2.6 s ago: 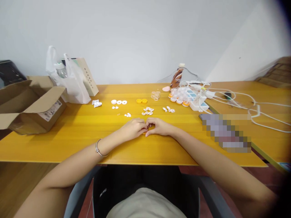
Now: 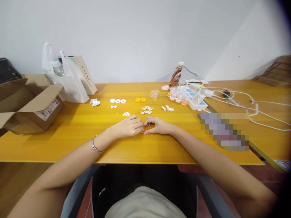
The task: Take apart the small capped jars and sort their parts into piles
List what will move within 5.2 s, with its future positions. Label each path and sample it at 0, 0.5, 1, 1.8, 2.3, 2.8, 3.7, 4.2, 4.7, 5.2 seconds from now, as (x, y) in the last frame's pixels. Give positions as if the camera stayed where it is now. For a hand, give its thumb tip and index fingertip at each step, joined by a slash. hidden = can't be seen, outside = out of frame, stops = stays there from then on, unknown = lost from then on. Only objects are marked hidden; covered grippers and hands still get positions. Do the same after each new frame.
orange plastic disc: (144, 130) (144, 130) (143, 129) (143, 129) (144, 127) (138, 112) (118, 101) stops
left hand: (142, 129)/(141, 130) (143, 128)/(141, 129) (141, 125)/(141, 125) (117, 115)/(116, 116) (126, 112)/(126, 112) (134, 115)/(135, 116) (117, 101)/(117, 103) (138, 119)/(140, 115) (144, 134)/(147, 133) (140, 128)/(144, 130)
right hand: (144, 135)/(145, 129) (144, 134)/(145, 129) (145, 134)/(143, 128) (145, 134)/(142, 128) (144, 131)/(143, 125) (145, 125)/(143, 118) (144, 124)/(144, 123) (160, 103)/(159, 104) (180, 101)/(181, 96) (185, 101)/(183, 95)

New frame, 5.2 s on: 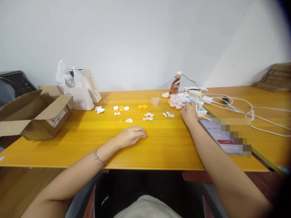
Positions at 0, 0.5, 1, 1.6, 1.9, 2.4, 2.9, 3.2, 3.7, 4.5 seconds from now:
white round cap: (116, 108) (116, 108) (116, 108) (116, 108) (116, 108) (116, 108) (116, 108) (116, 108) (137, 104) (139, 106)
orange round jar base: (183, 108) (150, 130) (146, 136) (143, 136) (143, 135) (143, 135) (144, 136) (144, 135) stops
clear plastic jar cap: hidden (151, 126) (146, 132) (144, 132) (145, 132) stops
left hand: (142, 134)/(146, 136) (122, 111)/(124, 108) (122, 112)/(124, 110) (140, 138)/(140, 131) (146, 140)/(141, 135) (119, 106)/(120, 104) (116, 107)/(116, 105) (117, 110)/(117, 108) (137, 104)/(135, 100) (142, 139)/(143, 129)
right hand: (184, 108)/(182, 102) (151, 126)/(146, 122) (146, 137)/(141, 131) (145, 137)/(142, 131) (145, 137)/(143, 130) (144, 136)/(145, 130) (144, 136)/(145, 131) (144, 136)/(145, 131) (144, 136)/(145, 130) (143, 134)/(144, 129)

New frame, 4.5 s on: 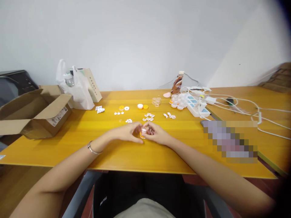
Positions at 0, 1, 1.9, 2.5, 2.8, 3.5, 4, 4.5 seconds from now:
clear plastic jar cap: (144, 131) (143, 134) (144, 134) (144, 133) (145, 135) (145, 135) (146, 135) (160, 108)
left hand: (142, 140)/(143, 130) (144, 143)/(142, 136) (144, 143)/(141, 135) (145, 143)/(148, 133) (144, 143)/(147, 135) (145, 145)/(145, 136) (145, 145)/(147, 135) (145, 146)/(143, 137)
right hand: (142, 135)/(144, 130) (143, 139)/(143, 121) (141, 140)/(142, 122) (141, 137)/(141, 129) (144, 139)/(140, 135) (144, 140)/(142, 132) (144, 139)/(142, 132) (159, 109)/(164, 104)

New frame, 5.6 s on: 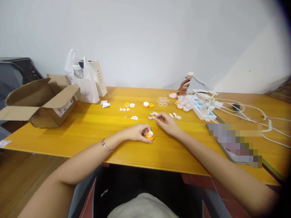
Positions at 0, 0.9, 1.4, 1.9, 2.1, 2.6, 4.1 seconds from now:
white plastic inner mechanism: (151, 133) (151, 133) (152, 133) (157, 128) (156, 125) (156, 122) (150, 123)
left hand: (151, 143)/(149, 135) (154, 143)/(148, 135) (154, 144)/(148, 135) (153, 144)/(149, 136) (153, 146)/(149, 136) (149, 145)/(149, 134) (149, 126)/(151, 122)
right hand: (156, 118)/(157, 118) (151, 135)/(148, 135) (152, 135)/(149, 137) (157, 128)/(156, 130) (154, 127)/(155, 127) (156, 124)/(156, 125) (152, 123)/(149, 122)

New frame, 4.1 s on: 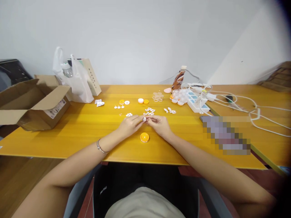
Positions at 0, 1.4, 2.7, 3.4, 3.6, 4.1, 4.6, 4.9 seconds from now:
white plastic inner mechanism: (145, 119) (145, 119) (143, 116) (139, 113) (140, 113) (141, 114) (143, 120) (145, 122)
small white curved plastic piece: hidden hidden (148, 118) (155, 109) (153, 110) (149, 113) hidden hidden
left hand: (143, 122)/(146, 118) (144, 122)/(146, 118) (145, 121)/(146, 117) (141, 116)/(141, 113) (142, 116)/(141, 113) (143, 118)/(143, 114) (144, 121)/(148, 120) (145, 122)/(145, 119)
right hand: (146, 119)/(143, 118) (147, 116)/(146, 118) (150, 120)/(149, 121) (156, 111)/(154, 112) (155, 110)/(154, 110) (150, 113)/(150, 113) (148, 116)/(149, 117) (145, 120)/(144, 117)

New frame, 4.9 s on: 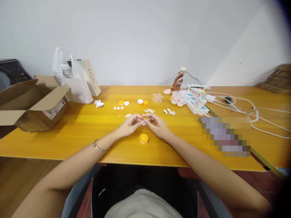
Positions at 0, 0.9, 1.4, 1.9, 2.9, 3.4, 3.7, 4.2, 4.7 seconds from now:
white plastic inner mechanism: (144, 123) (144, 124) (144, 122) (144, 121) (139, 115) (140, 115) (141, 117) (149, 111) (169, 110)
small white curved plastic piece: hidden hidden hidden (146, 121) (146, 111) hidden hidden hidden hidden
left hand: (144, 123)/(144, 120) (143, 123)/(141, 127) (143, 121)/(140, 125) (141, 122)/(140, 125) (139, 115)/(139, 119) (139, 116)/(138, 120) (141, 117)/(138, 122) (143, 121)/(140, 125) (142, 121)/(139, 125)
right hand: (144, 121)/(143, 118) (145, 122)/(147, 123) (146, 119)/(147, 119) (143, 125)/(142, 120) (146, 111)/(145, 112) (144, 115)/(142, 113) (141, 119)/(142, 118) (150, 112)/(150, 114) (169, 109)/(170, 111)

